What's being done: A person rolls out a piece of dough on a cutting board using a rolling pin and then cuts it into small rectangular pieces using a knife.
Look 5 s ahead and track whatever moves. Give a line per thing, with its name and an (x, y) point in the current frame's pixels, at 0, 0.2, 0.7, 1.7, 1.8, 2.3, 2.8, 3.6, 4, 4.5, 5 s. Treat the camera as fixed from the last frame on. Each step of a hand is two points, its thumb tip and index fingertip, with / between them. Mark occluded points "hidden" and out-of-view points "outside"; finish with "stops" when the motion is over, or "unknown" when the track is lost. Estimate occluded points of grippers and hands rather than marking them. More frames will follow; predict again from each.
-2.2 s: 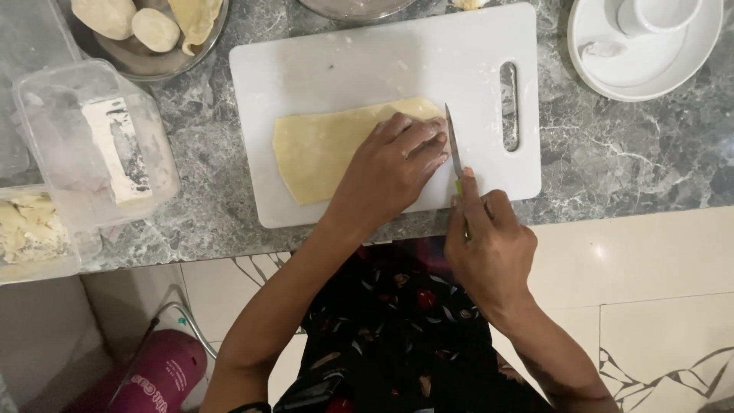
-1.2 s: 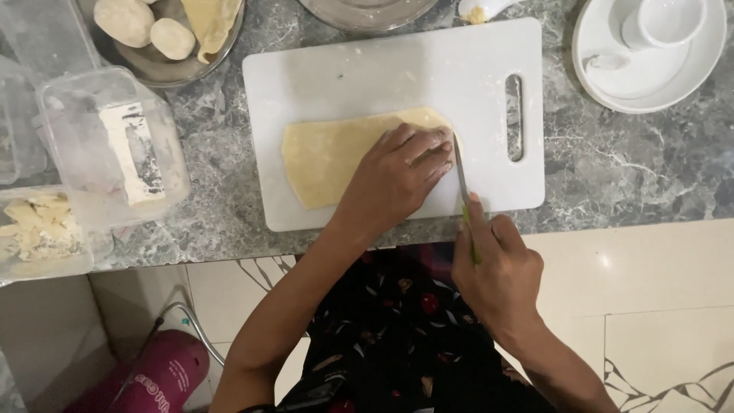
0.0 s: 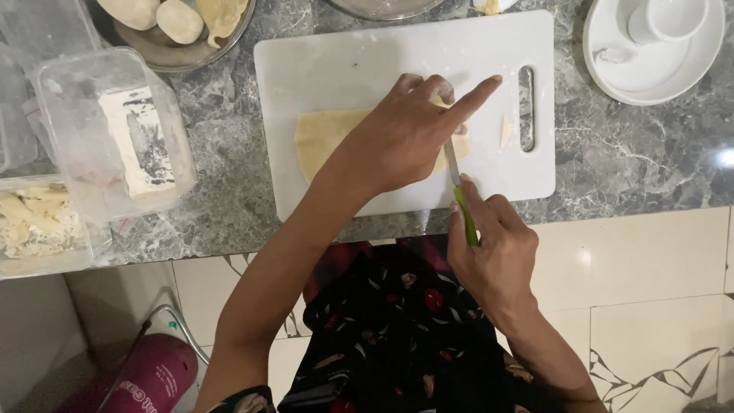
green-handled knife: (456, 181) (454, 181) (451, 180) (451, 183) (453, 179) (451, 179) (451, 176) (449, 166) (449, 164) (448, 158) (451, 156)
left hand: (426, 127)/(495, 82) (424, 127)/(490, 83) (427, 129)/(492, 101) (450, 124)/(488, 117) (450, 125)/(488, 118) (419, 108)/(492, 100) (407, 110)/(490, 84) (417, 112)/(485, 98) (413, 110)/(478, 107) (441, 123)/(474, 105) (434, 114)/(479, 101)
right hand: (462, 205)/(463, 181) (459, 206)/(461, 180) (456, 207)/(458, 177) (460, 216)/(456, 191) (460, 207)/(457, 183) (457, 214)/(455, 182) (454, 208)/(459, 174) (454, 200)/(455, 168) (454, 195)/(453, 162) (454, 189)/(452, 153) (456, 184)/(455, 148)

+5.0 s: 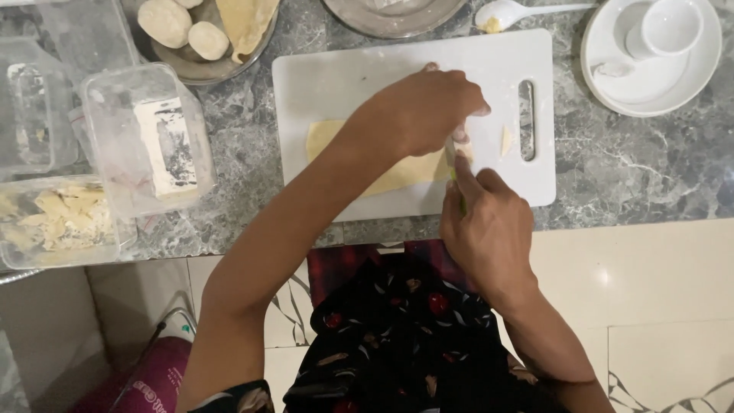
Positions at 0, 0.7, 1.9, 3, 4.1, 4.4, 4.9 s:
green-handled knife: (453, 161) (451, 166) (496, 251) (564, 212) (533, 201) (524, 164) (546, 186)
large flat dough sheet: (373, 156) (373, 156) (373, 156) (356, 144) (337, 130) stops
left hand: (438, 121)/(481, 109) (432, 121)/(443, 133) (415, 116)/(463, 133) (315, 127)/(303, 79) (458, 161)/(453, 79) (434, 166)/(456, 99) (447, 168)/(442, 101)
right hand: (458, 187)/(457, 153) (457, 199)/(456, 164) (499, 275)/(500, 244) (563, 233)/(574, 205) (532, 220)/(539, 190) (528, 182)/(528, 162) (544, 204)/(553, 178)

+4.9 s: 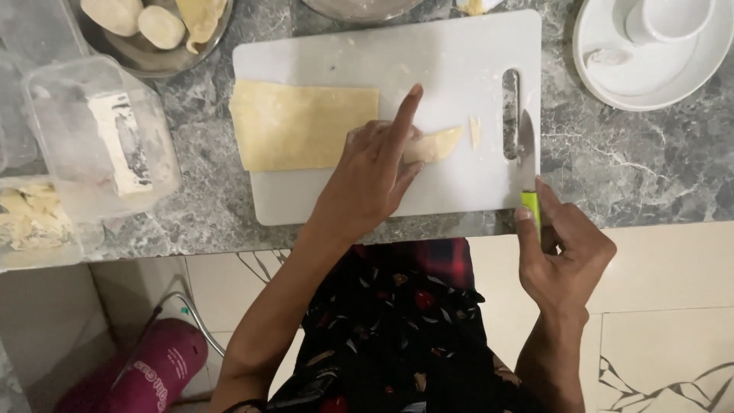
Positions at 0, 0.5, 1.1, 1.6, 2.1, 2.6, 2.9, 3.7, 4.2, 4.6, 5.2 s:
green-handled knife: (529, 189) (535, 190) (524, 192) (522, 197) (520, 197) (512, 199) (497, 199) (477, 188) (462, 189) (460, 191) (456, 187)
left hand: (424, 168)/(413, 98) (428, 165)/(420, 100) (430, 168)/(420, 102) (428, 165)/(418, 106) (424, 167)/(410, 107) (424, 178)/(403, 108) (431, 181)/(429, 132) (422, 164)/(428, 147) (421, 166)/(430, 155) stops
right hand: (525, 209)/(537, 180) (532, 210)/(545, 185) (521, 210)/(534, 184) (519, 215)/(533, 190) (517, 216)/(531, 189) (512, 218)/(521, 191) (496, 218)/(509, 192) (479, 209)/(485, 181) (469, 212)/(468, 190) (465, 213)/(465, 194) (463, 210)/(460, 189)

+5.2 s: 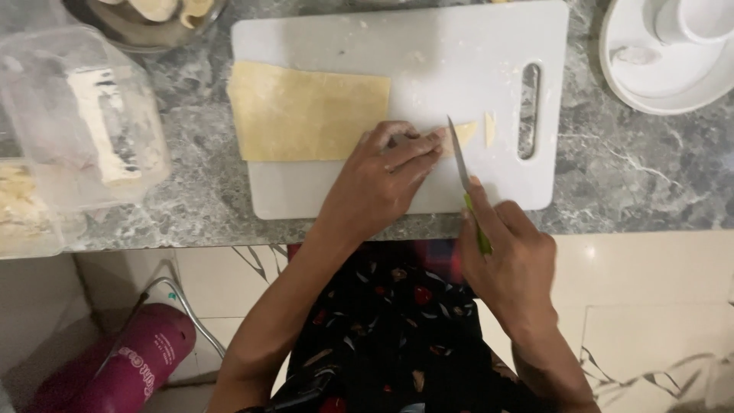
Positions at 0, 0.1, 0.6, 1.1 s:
right hand: (473, 212)/(471, 190) (472, 217)/(470, 193) (479, 228)/(474, 200) (471, 208)/(470, 186)

